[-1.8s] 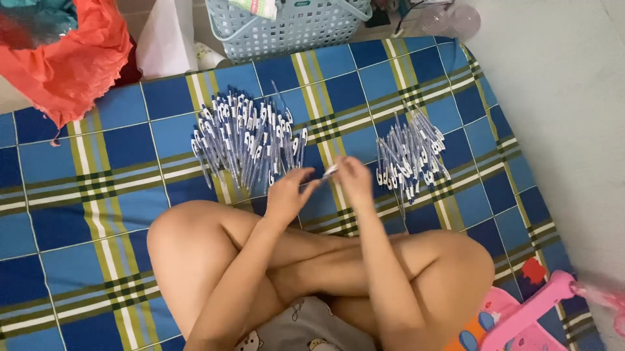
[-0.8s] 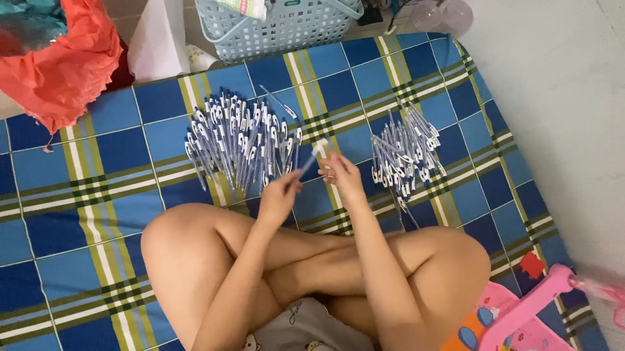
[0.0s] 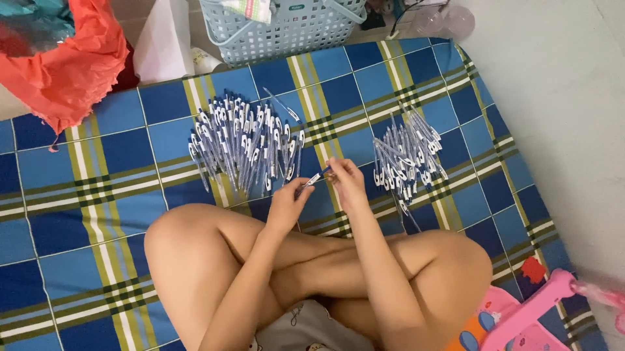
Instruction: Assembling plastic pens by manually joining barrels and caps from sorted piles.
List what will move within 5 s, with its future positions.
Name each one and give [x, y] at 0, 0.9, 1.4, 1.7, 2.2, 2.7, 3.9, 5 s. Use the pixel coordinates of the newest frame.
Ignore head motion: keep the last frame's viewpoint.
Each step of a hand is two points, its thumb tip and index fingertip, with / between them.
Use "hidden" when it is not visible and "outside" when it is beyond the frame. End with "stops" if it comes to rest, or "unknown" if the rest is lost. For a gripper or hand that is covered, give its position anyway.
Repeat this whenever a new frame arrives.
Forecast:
clear pen with white clip: [306, 184] [302, 169] [282, 167] [291, 192] [286, 181] [291, 184] [310, 195] [382, 164]
left hand: [312, 187]/[313, 184] [298, 169]/[303, 167] [287, 171]/[286, 163] [294, 180]/[289, 167] [295, 184]/[293, 174] [296, 188]/[295, 179] [316, 201]/[318, 192] [287, 170]/[281, 158]
right hand: [331, 160]/[331, 163] [320, 164]/[315, 170] [338, 158]/[335, 161] [340, 158]/[336, 163] [347, 154]/[344, 165] [330, 160]/[329, 164] [336, 190]/[338, 195] [370, 164]/[378, 156]

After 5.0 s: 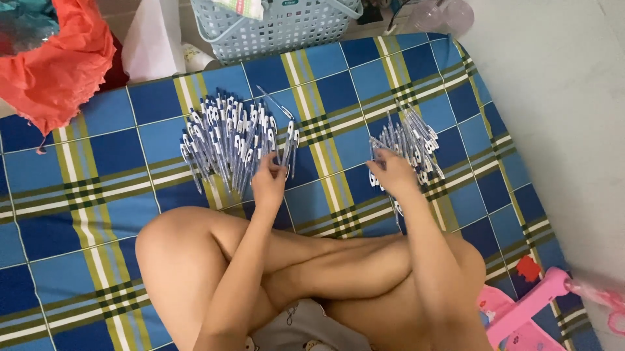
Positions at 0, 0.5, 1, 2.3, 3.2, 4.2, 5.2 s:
clear pen with white clip: [286, 147] [330, 180] [315, 184] [311, 186] [302, 160] [292, 194] [301, 190]
pen refill with blue cap: hidden hidden hidden [342, 163] [331, 174] [344, 170] [332, 173]
left hand: [282, 168]/[276, 156] [317, 203]/[321, 193] [315, 190]/[319, 184] [319, 190]/[320, 184] [298, 154]/[302, 158] [293, 185]/[296, 170] [306, 196]/[307, 186]
right hand: [367, 162]/[374, 153] [347, 156]/[340, 159] [329, 166]/[327, 167] [354, 149]/[351, 149] [330, 167]/[322, 167] [345, 155]/[343, 166] [324, 167]/[325, 163]

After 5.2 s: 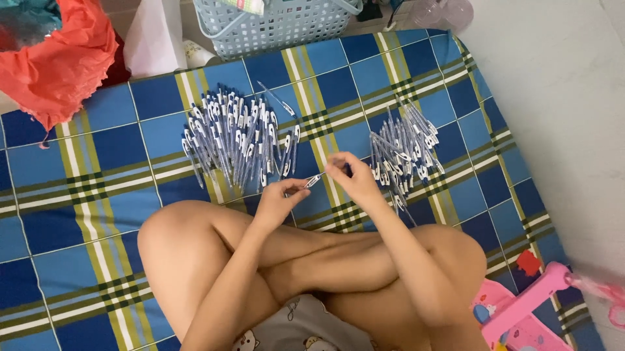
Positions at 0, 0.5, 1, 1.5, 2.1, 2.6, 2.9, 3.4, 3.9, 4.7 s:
clear pen with white clip: [303, 186] [316, 187] [311, 190] [377, 157] hidden hidden hidden hidden hidden hidden
clear pen with white clip: [295, 147] [295, 147] [295, 147] [295, 143] [324, 166] [313, 186] [314, 185] [312, 183] [309, 165] [293, 189]
pen refill with blue cap: hidden hidden hidden hidden hidden hidden hidden [345, 168] [330, 172] [340, 158]
left hand: [308, 192]/[308, 182] [314, 198]/[316, 188] [315, 195]/[316, 187] [310, 169]/[303, 155] [320, 192]/[322, 173] [316, 191]/[317, 187] [316, 189]/[317, 181] [316, 187]/[316, 180] [302, 158]/[307, 160] [294, 182]/[287, 160]
right hand: [326, 163]/[327, 160] [334, 161]/[323, 155] [327, 178]/[330, 181] [371, 155]/[370, 143] [348, 149]/[342, 150] [326, 166]/[327, 169] [328, 160]/[328, 160] [350, 155]/[343, 157] [332, 161]/[325, 169] [349, 150]/[346, 160]

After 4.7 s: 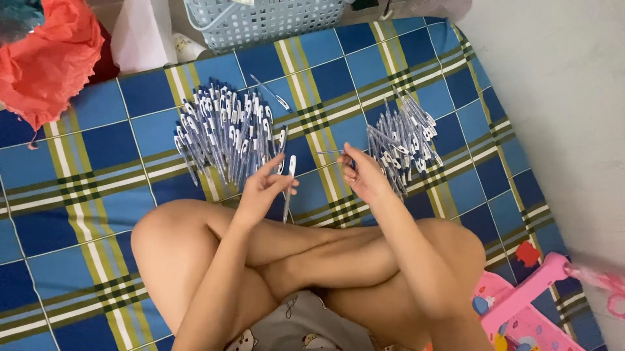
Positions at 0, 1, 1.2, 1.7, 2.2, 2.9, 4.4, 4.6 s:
clear pen with white clip: [289, 186] [293, 182] [295, 182] [300, 182] [312, 179] [391, 144] hidden hidden
clear pen with white clip: [280, 147] [280, 147] [280, 147] [280, 147] [280, 147] [274, 149] [306, 185] [302, 175]
pen refill with blue cap: [337, 153] [327, 163] [328, 163] [317, 166] hidden hidden hidden hidden
pen refill with blue cap: hidden hidden hidden hidden hidden hidden [341, 157] [328, 178]
left hand: [290, 178]/[283, 156] [296, 188]/[298, 177] [298, 189]/[300, 177] [304, 192]/[304, 180] [320, 188]/[314, 177] [284, 164]/[274, 154] [309, 185]/[311, 183] [301, 175]/[303, 173]
right hand: [345, 145]/[343, 154] [330, 154]/[332, 161] [343, 151]/[328, 151] [322, 161]/[313, 161] [313, 172]/[313, 157] [378, 144]/[388, 137] [354, 143]/[348, 144] [322, 163]/[316, 167]

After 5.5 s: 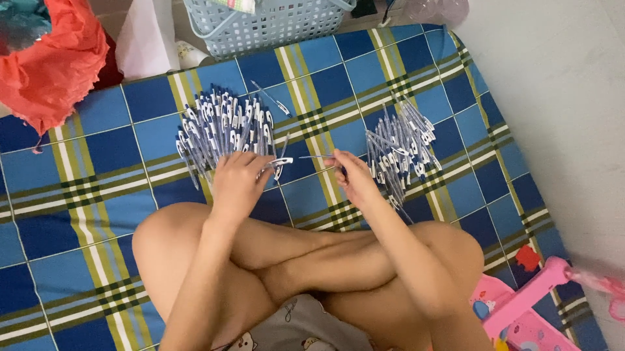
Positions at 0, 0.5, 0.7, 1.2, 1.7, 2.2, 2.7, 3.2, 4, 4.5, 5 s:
clear pen with white clip: [271, 165] [285, 187] [285, 186] [286, 181] [288, 183] [293, 187] [296, 187] [309, 184] [385, 150] hidden hidden
clear pen with white clip: [282, 156] [282, 156] [282, 156] [282, 156] [282, 156] [282, 156] [282, 156] [282, 156] [292, 160] [288, 166] [307, 178]
pen refill with blue cap: [321, 157] [327, 160] [324, 162] [322, 165] [319, 167] [318, 168] [315, 171] hidden hidden hidden hidden
left hand: [271, 170]/[271, 162] [284, 180]/[281, 162] [283, 178]/[280, 164] [288, 187]/[290, 180] [289, 190]/[291, 178] [295, 193]/[298, 182] [299, 194]/[300, 183] [313, 195]/[311, 184] [286, 169]/[282, 158] [301, 169]/[283, 150] [320, 183]/[315, 171]
right hand: [337, 152]/[333, 158] [337, 153]/[333, 162] [334, 154]/[332, 161] [331, 152]/[327, 163] [324, 158]/[322, 164] [328, 160]/[315, 156] [322, 164]/[311, 162] [319, 170]/[317, 170] [380, 153]/[385, 143] [307, 185]/[303, 177] [314, 168]/[317, 168]

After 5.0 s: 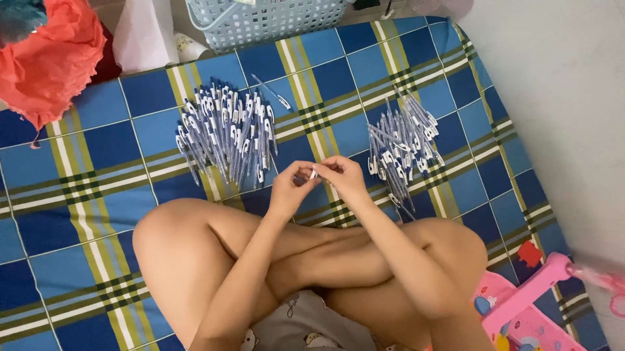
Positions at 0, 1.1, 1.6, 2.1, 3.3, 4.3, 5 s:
clear pen with white clip: [309, 175] [302, 168] [272, 163] [284, 184] [294, 180] [300, 182] [374, 141]
pen refill with blue cap: hidden [321, 178] [317, 161] [329, 156] [323, 166] hidden hidden
left hand: [322, 180]/[317, 168] [297, 162]/[302, 163] [275, 164]/[280, 160] [289, 170]/[290, 152] [299, 184]/[300, 164] [307, 187]/[302, 161] [264, 167]/[251, 152]
right hand: [315, 165]/[318, 165] [312, 163]/[303, 169] [329, 160]/[326, 156] [335, 151]/[332, 157] [322, 158]/[322, 161] [313, 168]/[312, 169] [371, 139]/[375, 130]

